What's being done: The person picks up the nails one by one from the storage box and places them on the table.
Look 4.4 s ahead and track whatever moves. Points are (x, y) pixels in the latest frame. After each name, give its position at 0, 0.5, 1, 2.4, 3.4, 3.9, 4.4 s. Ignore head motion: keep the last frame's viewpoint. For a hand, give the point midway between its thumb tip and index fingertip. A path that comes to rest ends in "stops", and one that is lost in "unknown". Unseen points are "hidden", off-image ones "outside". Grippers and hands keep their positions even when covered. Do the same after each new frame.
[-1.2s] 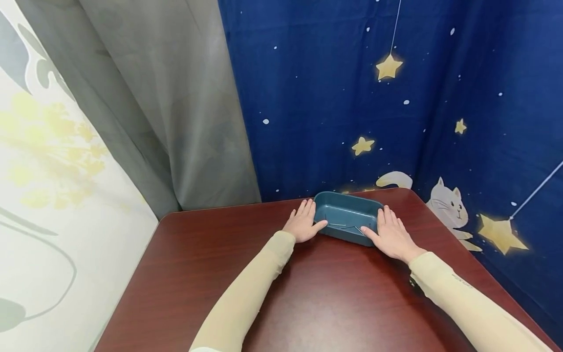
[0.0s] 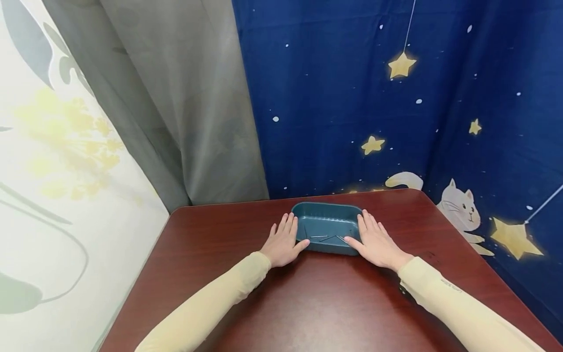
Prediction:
teal plastic storage box: (327, 228) (313, 237) (306, 246) (308, 254) stops
left hand: (297, 229) (282, 235) (276, 247) unknown
right hand: (348, 227) (336, 235) (329, 244) (326, 245) (324, 249) stops

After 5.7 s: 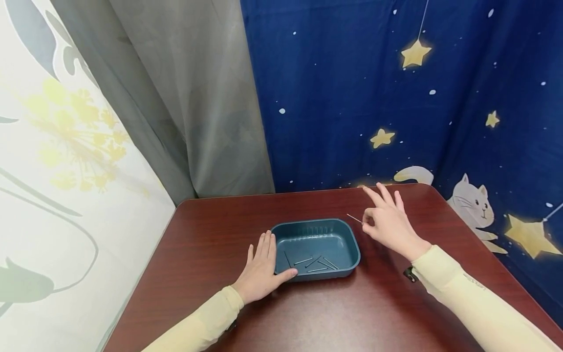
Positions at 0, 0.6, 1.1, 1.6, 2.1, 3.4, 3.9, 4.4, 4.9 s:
thin metal nail: (355, 218) (364, 227) (366, 236) (367, 239) (368, 242) hidden hidden (370, 243) (370, 243)
right hand: (362, 225) (372, 237) (372, 244) unknown

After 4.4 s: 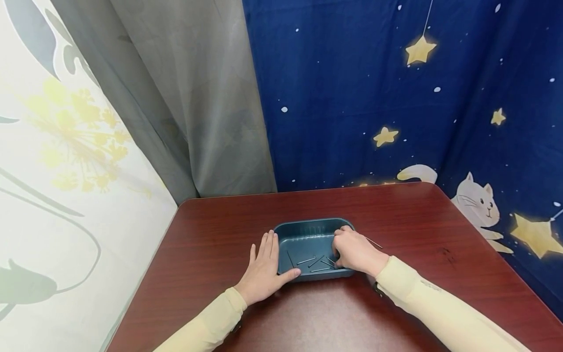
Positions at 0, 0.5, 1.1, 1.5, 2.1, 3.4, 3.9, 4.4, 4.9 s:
thin metal nail: (332, 262) (334, 261) (333, 260) (333, 258) (338, 244) (373, 229) (374, 235) stops
right hand: (331, 263) (334, 262) (332, 262) (332, 257) (335, 248) (375, 236) (376, 240) (375, 241) (370, 233)

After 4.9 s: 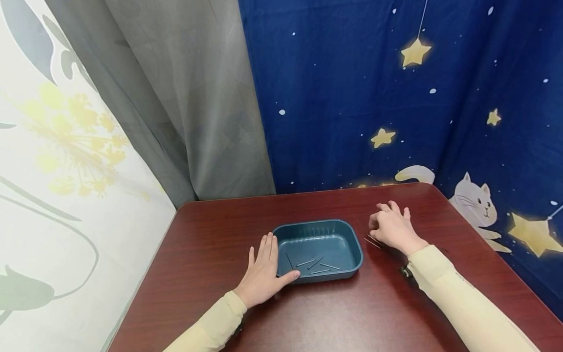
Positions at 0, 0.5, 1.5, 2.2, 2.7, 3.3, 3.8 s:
thin metal nail: (329, 266) (329, 266) (329, 266) (329, 266) (326, 262) (323, 258) (326, 250)
right hand: (368, 234) (346, 229) (323, 263) (319, 264) (320, 263) (324, 259) (330, 253)

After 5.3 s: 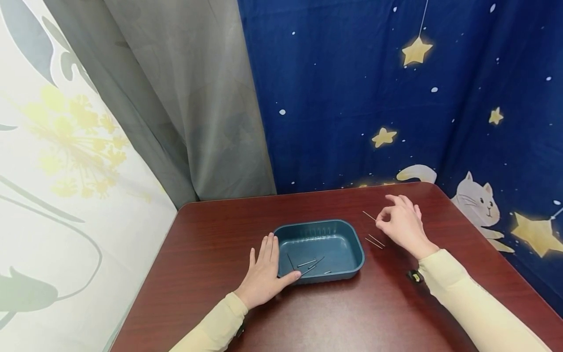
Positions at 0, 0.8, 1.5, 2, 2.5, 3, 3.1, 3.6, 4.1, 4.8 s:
thin metal nail: (369, 216) (381, 235) stops
thin metal nail: (316, 264) (316, 264) (316, 264) (316, 264) (316, 264) (316, 264) (316, 264) (311, 263) (313, 262) (316, 248)
right hand: (377, 224) (383, 240) (377, 234) (352, 227) (323, 244) (309, 259) (309, 261) (308, 261) (313, 259) (320, 253)

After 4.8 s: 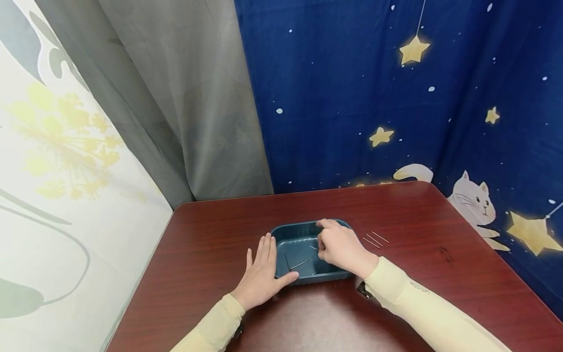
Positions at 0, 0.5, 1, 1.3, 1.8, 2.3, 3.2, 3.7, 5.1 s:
thin metal nail: (314, 248) (331, 234) (356, 215) (367, 216) (377, 223) (381, 229) (382, 231) stops
left hand: (279, 256) (279, 256) (279, 256) (280, 256) (280, 256) (280, 255) (282, 253) (283, 243) (292, 269)
right hand: (318, 253) (336, 242) (361, 223) (371, 223) (380, 229) (383, 233) (382, 233) (375, 223) unknown

